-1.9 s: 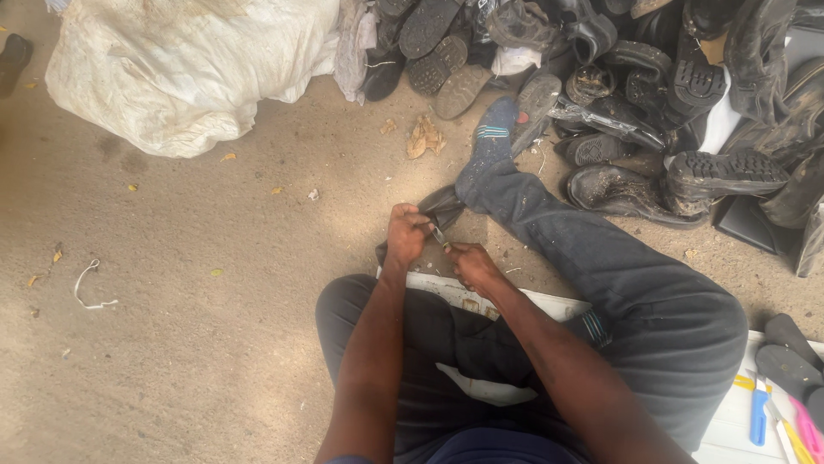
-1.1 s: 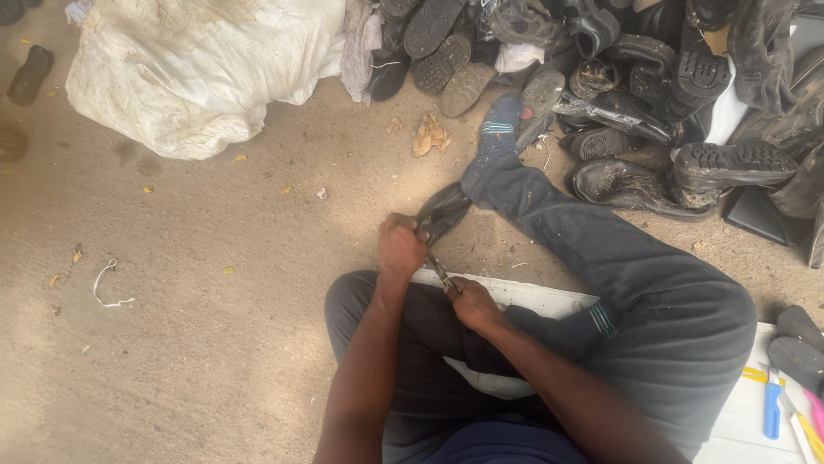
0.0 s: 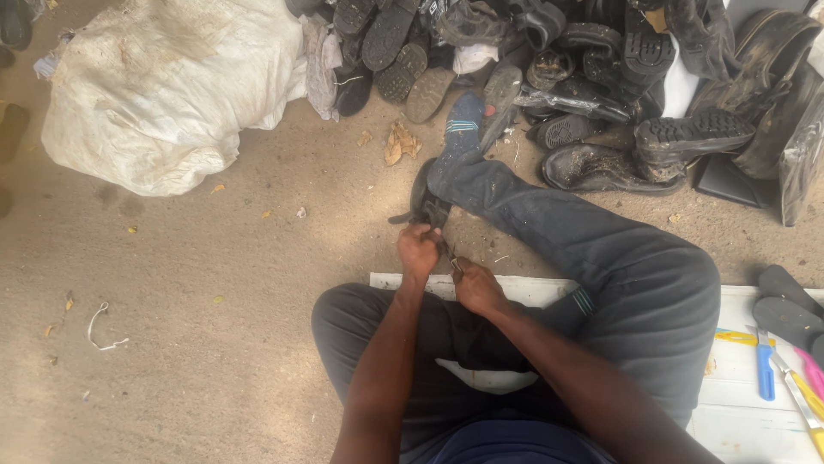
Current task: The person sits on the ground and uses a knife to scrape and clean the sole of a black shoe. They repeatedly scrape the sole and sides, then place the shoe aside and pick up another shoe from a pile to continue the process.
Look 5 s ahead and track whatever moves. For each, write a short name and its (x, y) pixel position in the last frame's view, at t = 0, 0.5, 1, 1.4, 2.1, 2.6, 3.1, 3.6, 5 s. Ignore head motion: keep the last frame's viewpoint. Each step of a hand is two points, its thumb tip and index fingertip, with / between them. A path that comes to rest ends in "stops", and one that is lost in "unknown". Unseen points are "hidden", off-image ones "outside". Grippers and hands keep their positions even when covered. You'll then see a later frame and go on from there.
knife: (453, 260) (472, 282) (456, 251) (470, 268) (488, 284) (471, 281) (490, 288) (480, 247) (474, 274)
black strapped shoe: (429, 206) (436, 216) (435, 215) (443, 217) (454, 220) (451, 215) (455, 217) (419, 253) (422, 245)
left hand: (440, 226)/(431, 222) (442, 228)/(443, 227) (439, 231)/(440, 229) (456, 237)/(457, 234) (454, 230)/(456, 228) (449, 224)/(451, 217) (477, 256)/(475, 253) (461, 229)/(455, 223) (433, 214)/(429, 215)
right hand: (453, 269)/(454, 267) (477, 301)/(481, 294) (455, 258)/(461, 257) (470, 276)/(475, 273) (489, 300)/(496, 285) (470, 308)/(464, 307) (489, 306)/(486, 309) (488, 262)/(491, 272) (476, 289)/(481, 278)

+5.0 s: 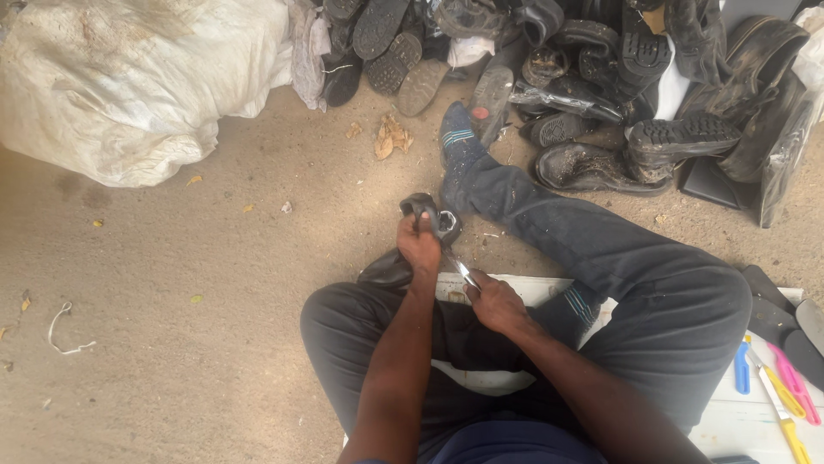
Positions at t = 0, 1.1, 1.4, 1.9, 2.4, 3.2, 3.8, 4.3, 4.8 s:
knife: (465, 272) (454, 246) (449, 258) (443, 275) (468, 273) (462, 255) (456, 278) (481, 291) (474, 297)
black strapped shoe: (412, 242) (413, 238) (416, 237) (421, 234) (420, 229) (422, 220) (425, 222) (452, 236) (461, 238)
left hand: (423, 210)/(419, 211) (442, 230)/(439, 228) (435, 228)/(431, 224) (421, 221)/(414, 216) (415, 257)/(411, 251) (439, 240)/(429, 238) (438, 241)/(434, 241) (449, 241)/(446, 240) (437, 235)/(441, 233)
right hand: (467, 287)/(471, 276) (458, 262)/(458, 260) (452, 272)/(452, 266) (448, 289)/(448, 286) (474, 291)/(473, 285) (468, 269)/(465, 261) (461, 285)/(460, 285) (476, 303)/(476, 310) (469, 309)/(474, 308)

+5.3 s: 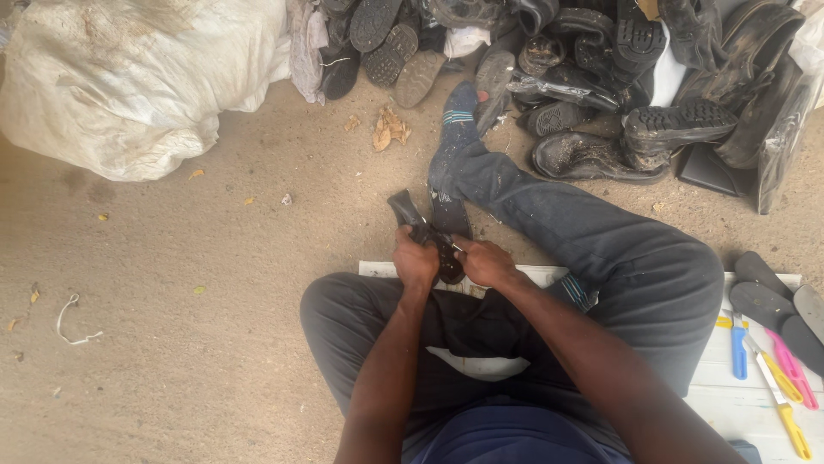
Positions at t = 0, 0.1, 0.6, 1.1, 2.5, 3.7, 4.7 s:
knife: (457, 247) (447, 241) (445, 283) (477, 253) (485, 208) (524, 207) (502, 205)
black lace-up shoe: (494, 85) (494, 85) (494, 85) (494, 85) (494, 85) (489, 73) (410, 218)
black leather shoe upper with strap: hidden hidden (386, 246) (407, 199) hidden hidden hidden
left hand: (431, 241)/(407, 228) (429, 239)/(408, 228) (399, 277)/(375, 266) (436, 233)/(430, 219) (438, 223)/(414, 225) (482, 112)/(468, 108) (382, 224)/(380, 216)
right hand: (457, 252)/(457, 234) (448, 249)/(447, 233) (464, 298)/(454, 283) (495, 271)/(491, 260) (490, 230)/(492, 215) (522, 232)/(516, 227) (502, 231)/(501, 222)

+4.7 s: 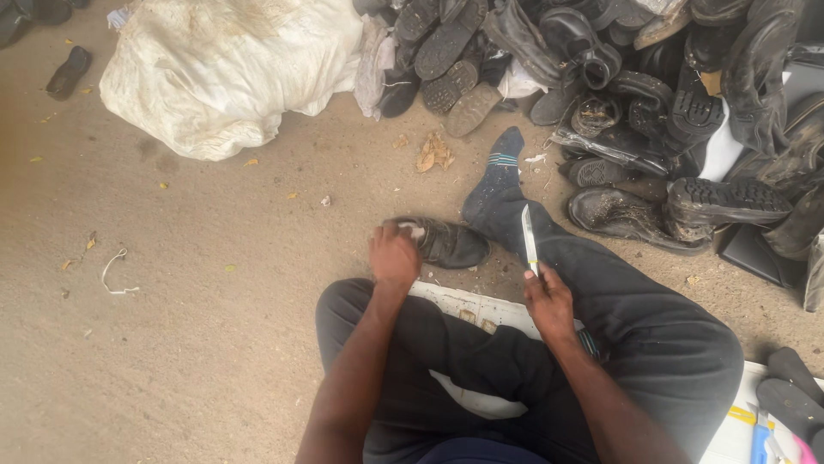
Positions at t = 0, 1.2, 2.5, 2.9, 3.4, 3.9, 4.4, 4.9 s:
knife: (530, 247) hidden (487, 267) (479, 265) (474, 269) (456, 289) (460, 290) (457, 297)
black lace-up shoe: (438, 242) (436, 237) (470, 226) (469, 227) (470, 226) (469, 225) (479, 238) (474, 240)
left hand: (410, 242)/(409, 234) (400, 232)/(397, 231) (460, 255)/(455, 256) (458, 252)/(454, 246) (452, 248)/(447, 245) (450, 246)/(445, 243) (465, 259)/(460, 262) (437, 270)/(452, 262)
right hand: (526, 273)/(527, 264) (748, 279)/(765, 249) (502, 301)/(502, 269) (493, 293)/(493, 262) (479, 284)/(479, 274) (458, 298)/(458, 286) (455, 304)/(448, 294) (453, 305)/(449, 301)

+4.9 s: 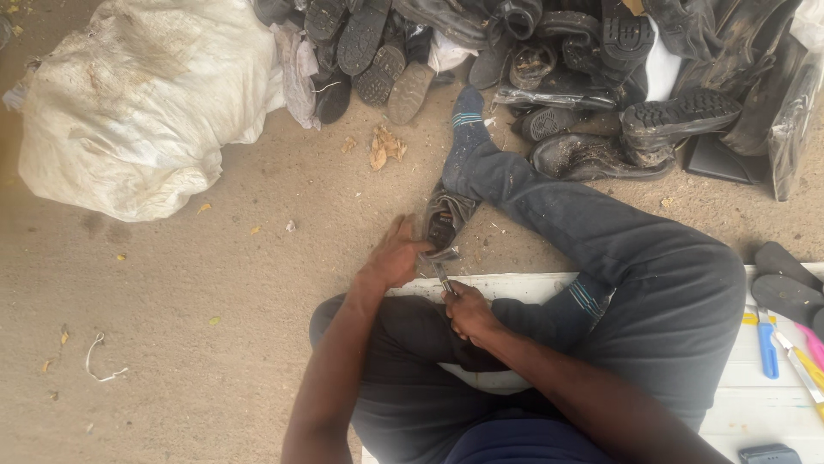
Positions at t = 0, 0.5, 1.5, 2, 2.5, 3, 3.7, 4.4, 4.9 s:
knife: (445, 281) (498, 276) (476, 288) (481, 292) (485, 257) (470, 249) (449, 255) (450, 276) (471, 252)
black lace-up shoe: (445, 222) (470, 222) (475, 223) (478, 231) (405, 251) (402, 249) (405, 245) (421, 232) (436, 248)
left hand: (419, 260)/(432, 248) (488, 260)/(484, 256) (483, 220)/(482, 217) (455, 251)/(462, 248) (449, 222)/(442, 223) (440, 212)/(440, 218) (422, 213)/(425, 223) (440, 259)/(420, 236) (440, 224)/(428, 217)
right hand: (444, 290)/(440, 287) (498, 292)/(495, 284) (468, 294)/(469, 296) (478, 307)/(474, 304) (490, 275)/(489, 278) (475, 267)/(472, 271) (450, 265)/(451, 261) (453, 290)/(454, 279) (476, 264)/(476, 255)

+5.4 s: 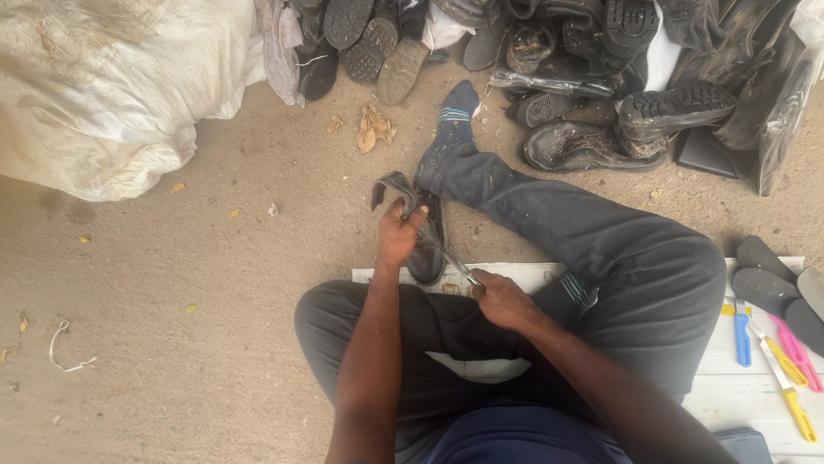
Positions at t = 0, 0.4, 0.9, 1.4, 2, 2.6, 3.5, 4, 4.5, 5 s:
knife: (463, 271) (462, 306) (484, 262) (474, 278) (466, 291) (500, 278) (451, 229) (470, 280) (527, 269) (605, 207)
black lace-up shoe: (422, 235) (427, 236) (440, 233) (440, 233) (442, 233) (446, 232) (448, 227) (455, 231) stops
black leather shoe upper: hidden hidden hidden hidden hidden hidden (420, 242) (425, 271) (413, 334) (600, 275)
left hand: (423, 210)/(419, 207) (425, 208)/(424, 202) (426, 201)/(428, 198) (425, 203)/(427, 197) (422, 198)/(425, 191) (397, 225)/(369, 191) (420, 218)/(410, 222) (408, 248)/(398, 253) (386, 316)/(377, 318) (429, 252)/(419, 245)
right hand: (474, 284)/(474, 282) (475, 327)/(476, 311) (485, 269)/(486, 266) (478, 293)/(486, 296) (474, 316)/(480, 304) (518, 309)/(516, 288) (457, 238)/(455, 220) (483, 277)/(470, 263) (560, 286)/(544, 266) (605, 256)/(602, 226)

